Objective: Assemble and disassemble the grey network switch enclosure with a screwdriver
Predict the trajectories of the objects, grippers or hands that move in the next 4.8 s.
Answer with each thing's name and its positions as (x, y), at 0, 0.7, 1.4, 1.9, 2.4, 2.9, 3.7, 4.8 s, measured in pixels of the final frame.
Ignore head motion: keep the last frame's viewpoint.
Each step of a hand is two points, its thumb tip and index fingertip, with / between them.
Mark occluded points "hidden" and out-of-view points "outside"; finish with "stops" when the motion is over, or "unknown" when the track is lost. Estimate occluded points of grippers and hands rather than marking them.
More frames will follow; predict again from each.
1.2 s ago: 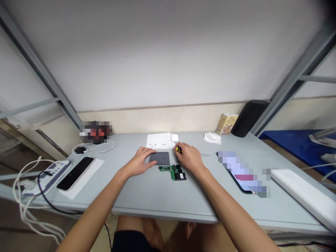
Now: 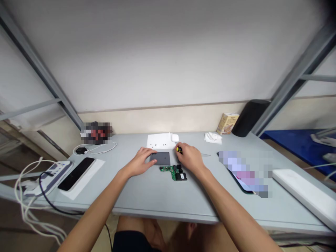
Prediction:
black and yellow screwdriver: (180, 150) (180, 150) (183, 167) (184, 168) (173, 161) (173, 161) (172, 162) (179, 134)
green circuit board: (175, 172) (175, 172) (174, 173) (172, 161) (165, 157) (165, 158) (164, 159) (166, 160)
left hand: (156, 161)/(158, 154) (157, 165)/(158, 154) (155, 165)/(158, 152) (154, 165)/(156, 151) (155, 167)/(157, 150) (155, 168)/(157, 151) (155, 168)/(158, 152) (171, 169)/(171, 157)
right hand: (178, 150)/(177, 150) (179, 150)/(177, 149) (175, 164)/(174, 163) (175, 170)/(174, 165) (166, 163)/(165, 158) (167, 165)/(167, 161) (166, 166)/(165, 162) (183, 127)/(181, 129)

